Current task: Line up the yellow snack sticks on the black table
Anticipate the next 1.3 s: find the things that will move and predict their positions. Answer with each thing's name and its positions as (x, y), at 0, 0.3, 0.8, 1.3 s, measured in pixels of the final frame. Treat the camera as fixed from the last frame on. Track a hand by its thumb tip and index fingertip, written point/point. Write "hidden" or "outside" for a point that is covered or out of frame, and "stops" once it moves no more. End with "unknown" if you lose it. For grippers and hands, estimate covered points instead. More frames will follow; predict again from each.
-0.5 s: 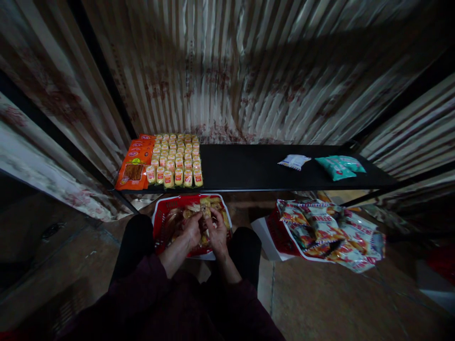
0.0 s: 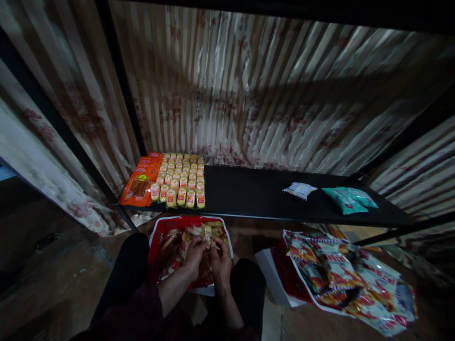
yellow wrapped snack stick: (208, 237) (209, 235) (212, 223) (219, 213)
left hand: (211, 244)/(206, 241) (209, 240)/(206, 240) (207, 237)/(211, 230) (214, 228)/(219, 216)
right hand: (214, 245)/(214, 240) (214, 243)/(212, 238) (213, 231)/(215, 226) (222, 221)/(221, 217)

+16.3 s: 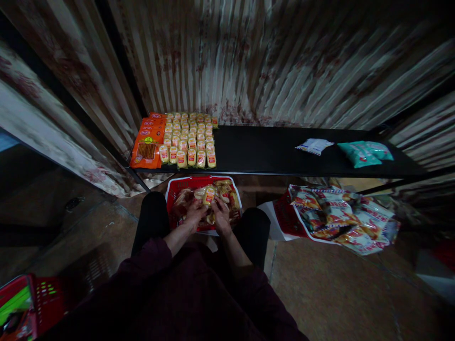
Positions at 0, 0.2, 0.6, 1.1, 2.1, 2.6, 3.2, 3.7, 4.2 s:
yellow wrapped snack stick: (209, 196) (210, 195) (212, 192) (214, 190) (216, 189) (218, 190) (220, 189) stops
left hand: (211, 205)/(207, 200) (210, 206)/(208, 199) (209, 203)/(208, 194) (215, 199)/(211, 191) (217, 196)/(217, 192) (216, 198)/(218, 195) (218, 200)/(220, 197) (218, 199)/(221, 195) (220, 194)/(219, 190)

